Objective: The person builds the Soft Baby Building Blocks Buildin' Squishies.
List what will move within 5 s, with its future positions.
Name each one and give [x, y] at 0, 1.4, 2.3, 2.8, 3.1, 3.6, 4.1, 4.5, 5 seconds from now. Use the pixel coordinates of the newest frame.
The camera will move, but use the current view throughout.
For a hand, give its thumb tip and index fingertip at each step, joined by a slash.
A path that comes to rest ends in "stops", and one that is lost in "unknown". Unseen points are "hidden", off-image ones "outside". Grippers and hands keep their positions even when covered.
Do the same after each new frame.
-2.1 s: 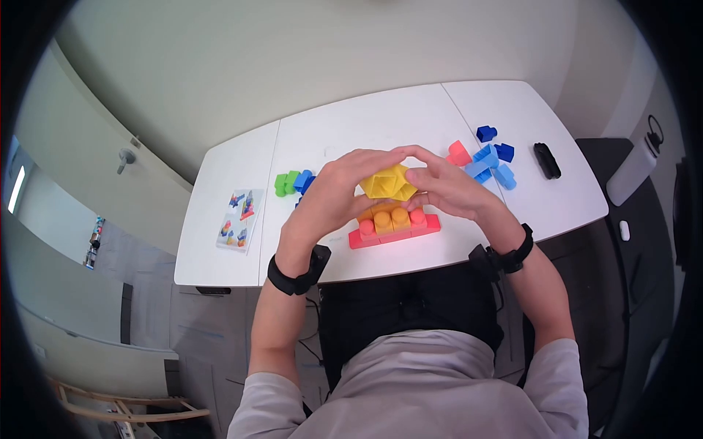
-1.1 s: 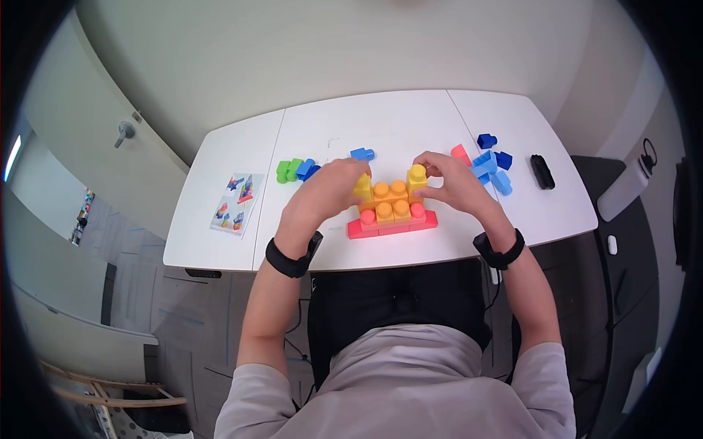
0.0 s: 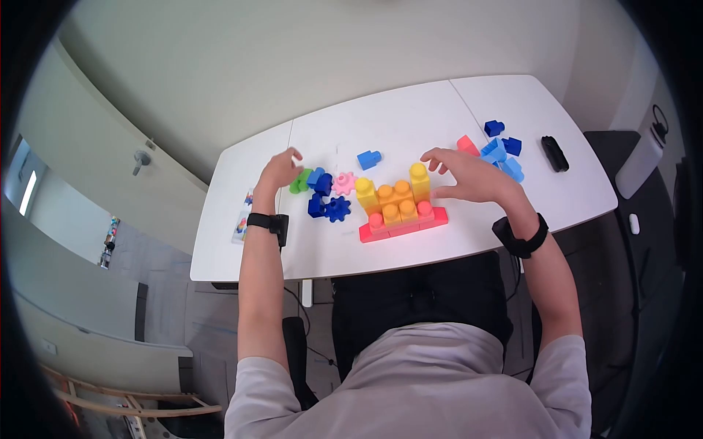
green block: [294, 185] [385, 174] [327, 153] [343, 174] [357, 180] stops
green block: [304, 179] [409, 166] [420, 146] [419, 164] stops
left hand: [302, 170]/[298, 155] [391, 183]/[413, 143] [327, 163]/[333, 118] [338, 179]/[352, 160] [354, 184]/[368, 164] [359, 191]/[371, 162] [360, 197]/[362, 161] stops
right hand: [434, 194]/[426, 159] [405, 166]/[404, 134] [422, 155]/[418, 131] [422, 173]/[419, 149] [421, 175]/[418, 149] [422, 175]/[418, 149] [424, 177]/[420, 152] [427, 181]/[419, 153] [427, 182]/[423, 156]

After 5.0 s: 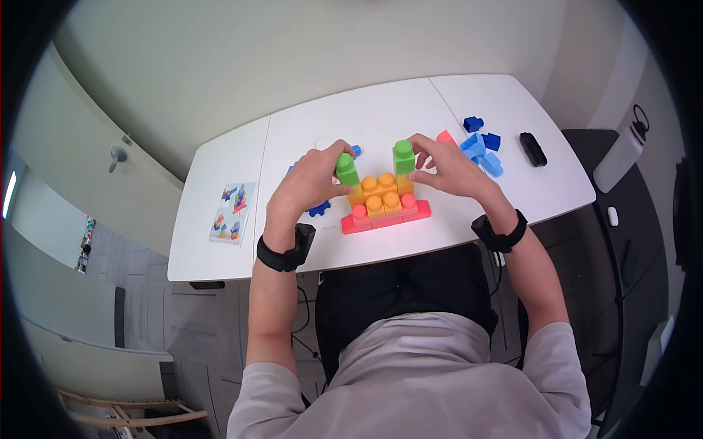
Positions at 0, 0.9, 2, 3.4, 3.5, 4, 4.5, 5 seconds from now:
green block: [347, 170] [355, 150] stops
green block: [403, 157] [408, 142] stops
dark blue block: [472, 124] [472, 124] [445, 101] [374, 160] stops
dark blue block: [491, 142] [491, 142] [491, 142] [491, 142] [491, 142] [467, 108] [370, 129] [383, 147]
red and orange block base: [386, 211] [389, 194] stops
left hand: [348, 188]/[347, 156] [324, 160]/[322, 125] [319, 136]/[315, 117] [368, 158]/[369, 140] [361, 153]/[361, 133] [319, 138]/[315, 122] [374, 170]/[341, 114] [376, 174]/[358, 124]
right hand: [410, 175]/[406, 149] [479, 117]/[478, 102] [457, 111]/[459, 87] [479, 127]/[475, 110] [480, 128]/[476, 111] [477, 107]/[479, 98] [391, 124]/[390, 108] [392, 144]/[388, 131]

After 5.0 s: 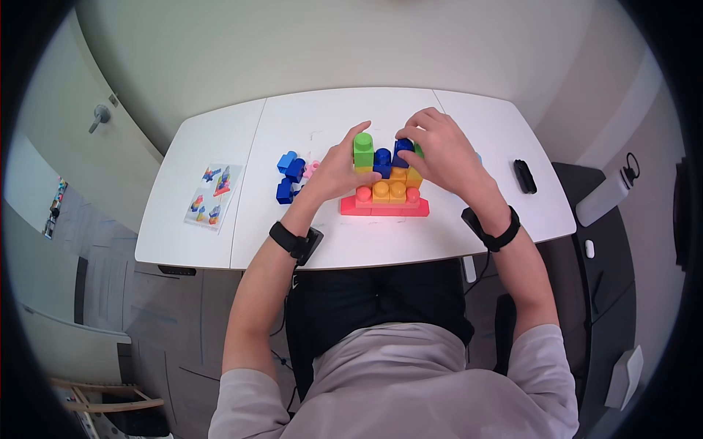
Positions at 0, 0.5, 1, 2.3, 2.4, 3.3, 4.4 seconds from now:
dark blue block: [403, 153] [400, 164] [401, 171] stops
dark blue block: [286, 191] [286, 191] [286, 191] [406, 137] [404, 140] [401, 150] [405, 151]
dark blue block: [295, 169] [295, 169] [295, 169] [295, 169] [295, 169] [296, 169] [405, 134]
left hand: [379, 178]/[369, 123] [381, 177]/[373, 131] [293, 179]/[281, 158] [334, 133]/[330, 114] [313, 137]/[310, 120] [287, 171]/[300, 158] [368, 141]/[364, 116]
right hand: [405, 150]/[403, 137] [404, 164]/[398, 147] [421, 145]/[422, 110] [415, 143]/[420, 118] [414, 146]/[416, 122] [411, 159]/[408, 131] [401, 146]/[407, 114]

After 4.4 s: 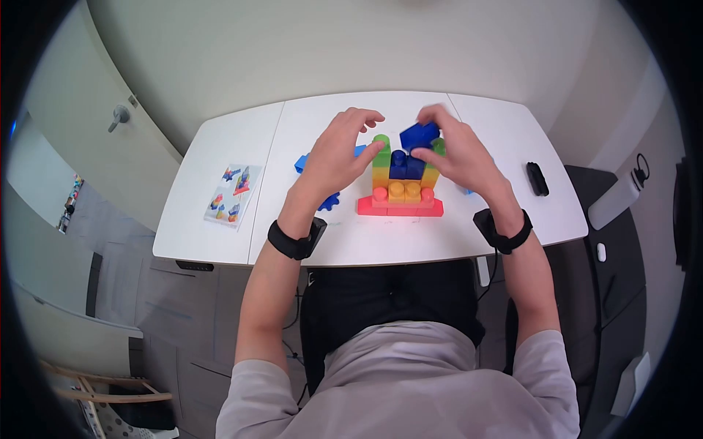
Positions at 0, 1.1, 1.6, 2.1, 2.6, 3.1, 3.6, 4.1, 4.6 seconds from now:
dark blue block: [418, 136] [402, 144] [399, 149] [404, 153] stops
small light blue block: [501, 187] [501, 187] [501, 187] [501, 187] [501, 187] [501, 187] [498, 186] [500, 186] [506, 157]
left hand: [384, 142]/[380, 118] [371, 147]/[378, 134] [368, 146]/[376, 131] [356, 141]/[374, 126] [337, 130]/[345, 121] [335, 131]/[343, 122] [312, 135]/[316, 127] [310, 163]/[304, 146] [313, 159]/[309, 142]
right hand: [415, 147]/[420, 117] [407, 146]/[402, 124] [411, 151]/[405, 130] [428, 153]/[421, 124] [499, 156]/[501, 147] [498, 180]/[503, 165] [498, 189]/[503, 171] [499, 193]/[504, 175] [506, 158]/[504, 145]

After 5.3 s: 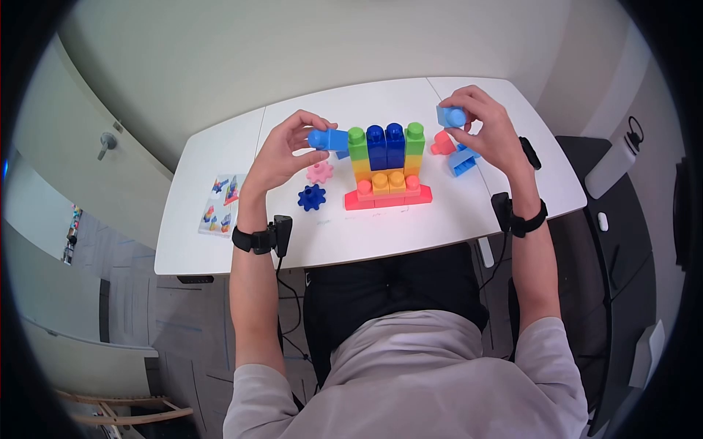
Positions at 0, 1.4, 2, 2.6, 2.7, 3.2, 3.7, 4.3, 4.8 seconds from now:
medium blue block: [328, 139] [354, 118] [357, 117] [376, 125] stops
medium blue block: [342, 154] [342, 154] [342, 154] [342, 154] [342, 154] [342, 154] [342, 154] [342, 154] [341, 132]
small light blue block: [451, 116] [421, 115] [417, 117] [396, 124] [396, 124] [395, 124] [396, 124] [455, 116] [441, 176]
left hand: [328, 155]/[324, 129] [355, 125]/[343, 96] [357, 124]/[345, 97] [375, 133]/[371, 107] [375, 132]/[372, 106] [375, 135]/[370, 108] [395, 148]/[373, 99] [320, 98]/[309, 78] [335, 139]/[337, 123]
right hand: [452, 127]/[446, 108] [418, 121]/[433, 94] [416, 121]/[429, 99] [396, 130]/[398, 106] [399, 131]/[399, 106] [397, 132]/[400, 105] [398, 130]/[401, 108] [452, 122]/[458, 96] [448, 171]/[441, 162]

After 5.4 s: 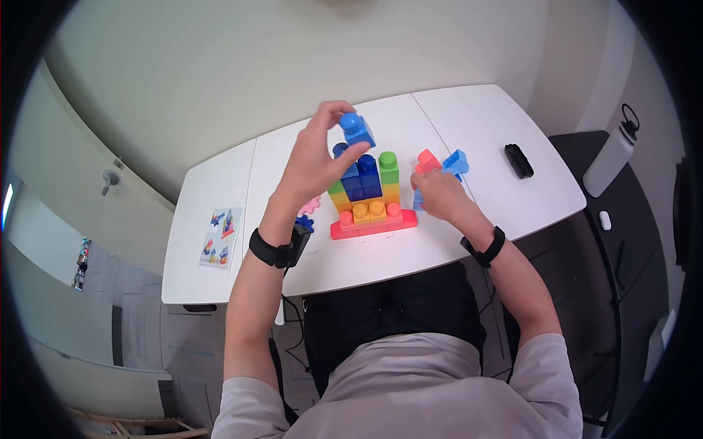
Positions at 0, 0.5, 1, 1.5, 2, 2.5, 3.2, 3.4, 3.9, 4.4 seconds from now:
medium blue block: [356, 131] [365, 150] [363, 155] [365, 161] stops
small light blue block: [418, 200] [418, 200] [418, 200] [418, 200] [418, 200] [418, 200] [418, 200] [418, 200] [418, 200] [403, 126]
light blue curved block: [456, 162] [456, 162] [456, 162] [456, 162] [458, 131] [361, 127] [345, 143] stops
left hand: [367, 143]/[351, 110] [369, 163]/[359, 134] [366, 167]/[354, 136] [327, 159]/[305, 114] [300, 164]/[288, 131] [324, 181]/[321, 154] [309, 184]/[310, 161] [307, 185]/[308, 162] [295, 180]/[293, 157] [292, 179]/[290, 157]
right hand: [427, 190]/[420, 186] [408, 182]/[397, 148] [445, 154]/[436, 130] [469, 163]/[459, 148] [459, 137]/[468, 115] [364, 128]/[364, 103] [344, 146]/[339, 119] [345, 149]/[342, 119] [417, 196]/[415, 177] [415, 117]/[411, 101]

